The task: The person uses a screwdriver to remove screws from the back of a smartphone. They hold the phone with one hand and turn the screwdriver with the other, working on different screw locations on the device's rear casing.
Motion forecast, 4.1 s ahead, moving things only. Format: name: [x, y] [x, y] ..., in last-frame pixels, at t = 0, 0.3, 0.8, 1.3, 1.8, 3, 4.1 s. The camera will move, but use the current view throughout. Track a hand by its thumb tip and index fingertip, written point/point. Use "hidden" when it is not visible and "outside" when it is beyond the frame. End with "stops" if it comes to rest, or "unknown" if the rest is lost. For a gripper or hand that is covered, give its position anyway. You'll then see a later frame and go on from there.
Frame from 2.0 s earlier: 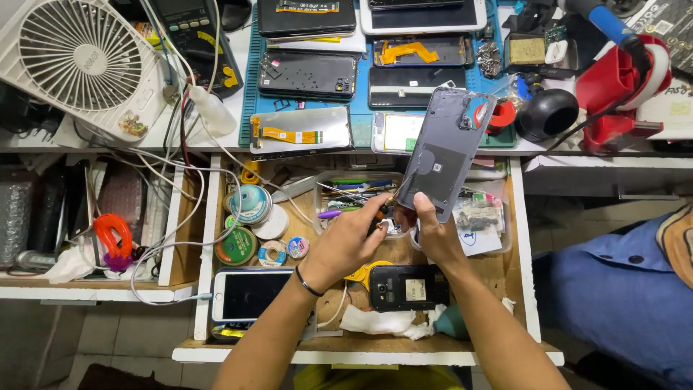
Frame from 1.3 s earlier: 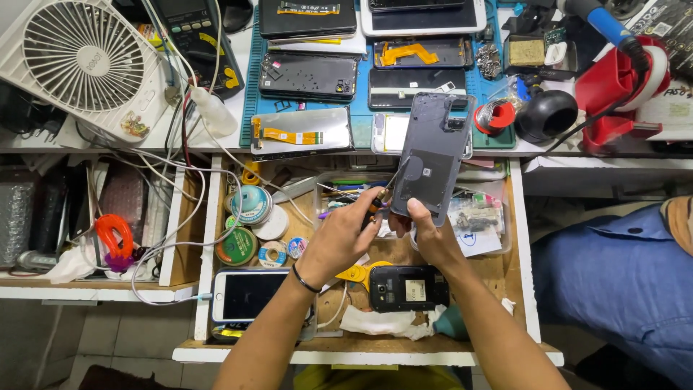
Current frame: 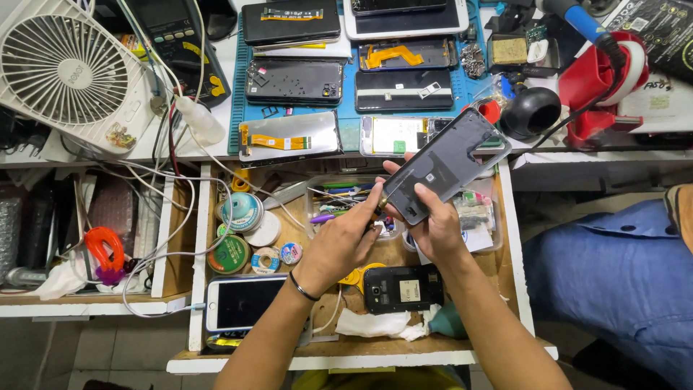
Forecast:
orange and black screwdriver: [377, 212] [377, 213] [375, 211] [372, 213] [371, 207] [369, 208] [363, 208]
left hand: [376, 230]/[381, 181] [373, 231]/[381, 182] [370, 231]/[380, 183] [368, 230]/[378, 182] [370, 226]/[375, 177] [363, 227]/[374, 186] [360, 222]/[370, 188]
right hand: [417, 187]/[408, 156] [415, 188]/[407, 156] [416, 191]/[406, 158] [416, 191]/[405, 159] [429, 183]/[422, 149] [419, 191]/[413, 151] [409, 197]/[398, 157]

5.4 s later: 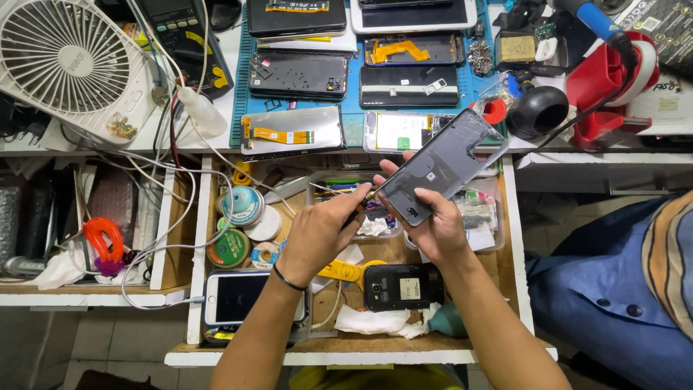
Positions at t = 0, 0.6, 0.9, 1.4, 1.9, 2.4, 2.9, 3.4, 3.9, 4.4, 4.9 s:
gray phone back cover: [442, 167] [451, 164] [460, 165] [459, 164] [449, 164] [432, 168] [412, 177] [418, 175] [416, 175] [386, 200] [375, 213]
orange and black screwdriver: [362, 206] [360, 204] [365, 204] [367, 205] [364, 204] [358, 203] [347, 194] [354, 208] [356, 209] [315, 186] [306, 185]
left hand: [360, 218]/[371, 184] [355, 218]/[367, 184] [358, 222]/[370, 188] [359, 224]/[372, 188] [358, 220]/[370, 187] [358, 216]/[368, 184] [355, 204]/[357, 171] [359, 215]/[370, 186] [351, 220]/[368, 189] [340, 184]/[331, 175] [331, 184]/[322, 175]
right hand: [415, 193]/[406, 153] [422, 190]/[415, 149] [428, 186]/[424, 145] [426, 187]/[422, 146] [418, 191]/[412, 150] [406, 199]/[394, 159] [396, 210]/[373, 176] [403, 208]/[385, 166] [403, 208]/[384, 167] [391, 236]/[365, 215] [380, 236]/[360, 223]

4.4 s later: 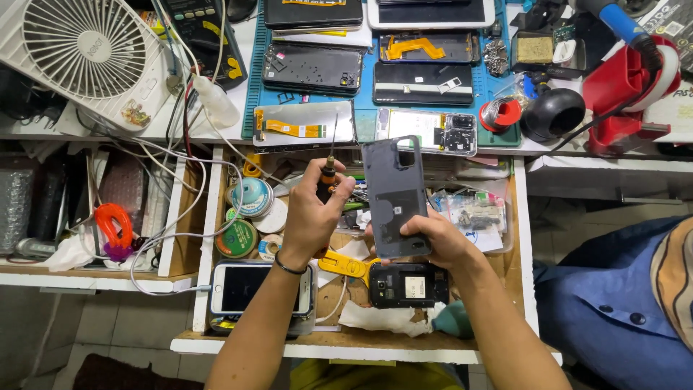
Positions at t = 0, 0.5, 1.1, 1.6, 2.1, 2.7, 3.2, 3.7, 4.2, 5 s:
gray phone back cover: [396, 197] [385, 210] [379, 208] [389, 189] [374, 185] [445, 170] [446, 170] [441, 170] [441, 172] [401, 192]
orange and black screwdriver: [327, 180] [318, 178] [314, 178] [295, 174] [310, 180] [365, 211] [369, 213] [363, 211] [365, 209] [347, 191]
left hand: [351, 179]/[343, 169] [342, 178]/[334, 170] [339, 175]/[330, 170] [321, 163]/[310, 166] [344, 177]/[331, 169] [367, 226]/[374, 164] [368, 237]/[380, 171] [369, 227]/[373, 163] [362, 232]/[377, 178] [381, 196]/[357, 162]
right hand: [401, 233]/[374, 211] [390, 232]/[370, 219] [382, 234]/[376, 214] [419, 189]/[415, 167] [382, 211]/[383, 188] [431, 189]/[417, 156] [435, 188]/[422, 155] [430, 191]/[419, 155] [433, 190]/[415, 156] [394, 209]/[384, 207]

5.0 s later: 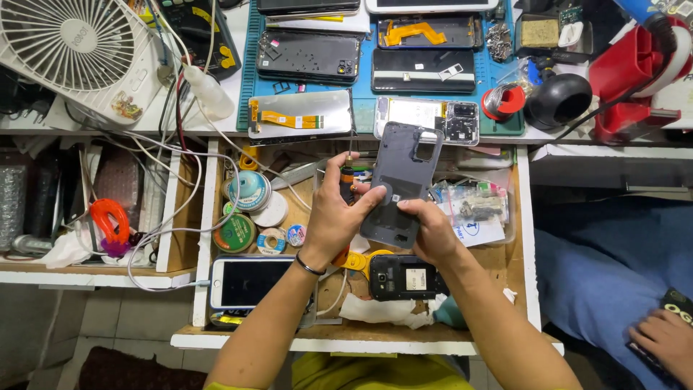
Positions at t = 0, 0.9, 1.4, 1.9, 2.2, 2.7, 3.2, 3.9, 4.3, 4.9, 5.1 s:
gray phone back cover: [402, 184] [472, 157] [472, 157] [466, 158] [465, 158] [455, 162] [449, 163] [425, 172] [436, 166] stops
orange and black screwdriver: [346, 184] [373, 197] [378, 205] [380, 205] [377, 198] [378, 201] [377, 202] [359, 192] [363, 191] [371, 205] [370, 204]
left hand: [382, 189]/[357, 154] [384, 209]/[385, 190] [381, 211]/[385, 202] [383, 213]/[388, 202] [379, 206]/[385, 197] [380, 208]/[384, 201] [380, 207]/[384, 201] [384, 201]/[383, 178] [362, 213]/[366, 170] [369, 229]/[378, 166] [369, 227]/[378, 163]
right hand: [395, 202]/[384, 200] [462, 175]/[442, 141] [458, 175]/[444, 139] [453, 176]/[439, 140] [453, 178]/[438, 140] [443, 181]/[428, 145] [438, 184]/[422, 148] [414, 193]/[395, 160] [427, 181]/[411, 159] [428, 185]/[414, 151] [424, 186]/[411, 152]

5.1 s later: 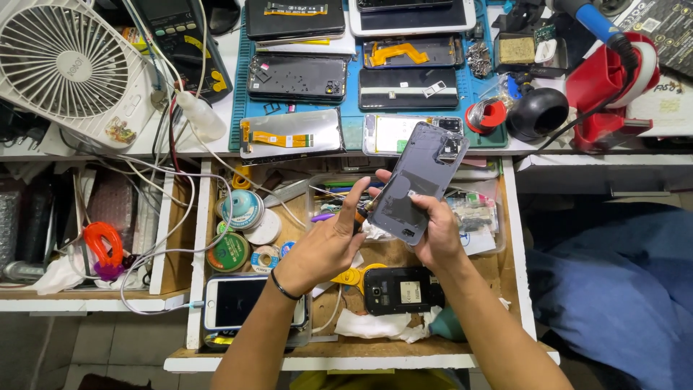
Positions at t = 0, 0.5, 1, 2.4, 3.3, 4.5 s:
right hand: [411, 200]/[397, 167] [410, 200]/[392, 171] [410, 201]/[393, 170] [398, 199]/[390, 182] stops

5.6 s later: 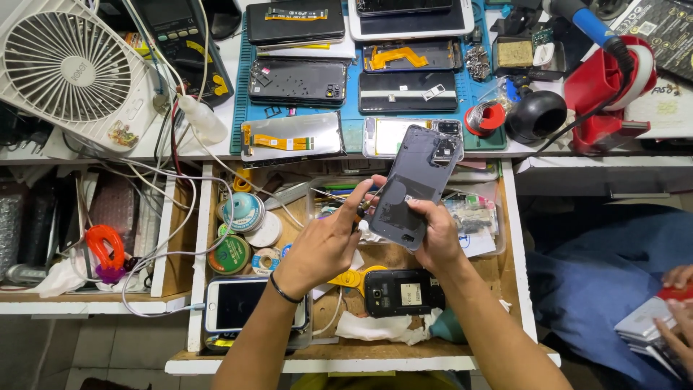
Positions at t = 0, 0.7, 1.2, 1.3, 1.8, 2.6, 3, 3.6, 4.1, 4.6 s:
orange and black screwdriver: [357, 214] [355, 211] [356, 211] [355, 206] [340, 203] [356, 212] stops
left hand: [350, 237]/[368, 177] [349, 231]/[364, 172] [351, 233]/[366, 174] [349, 230]/[364, 173] [339, 221]/[346, 167] [350, 236]/[363, 175] [349, 231]/[360, 170] [358, 238]/[367, 173] [356, 234]/[367, 167] [355, 234]/[362, 173]
right hand: [408, 204]/[388, 176] [392, 204]/[383, 183] [393, 200]/[388, 181] [392, 202]/[385, 185] [398, 208]/[381, 181] [407, 205]/[391, 173] [396, 205]/[384, 180] [403, 206]/[391, 172] [397, 203]/[389, 181] [404, 209]/[389, 176]

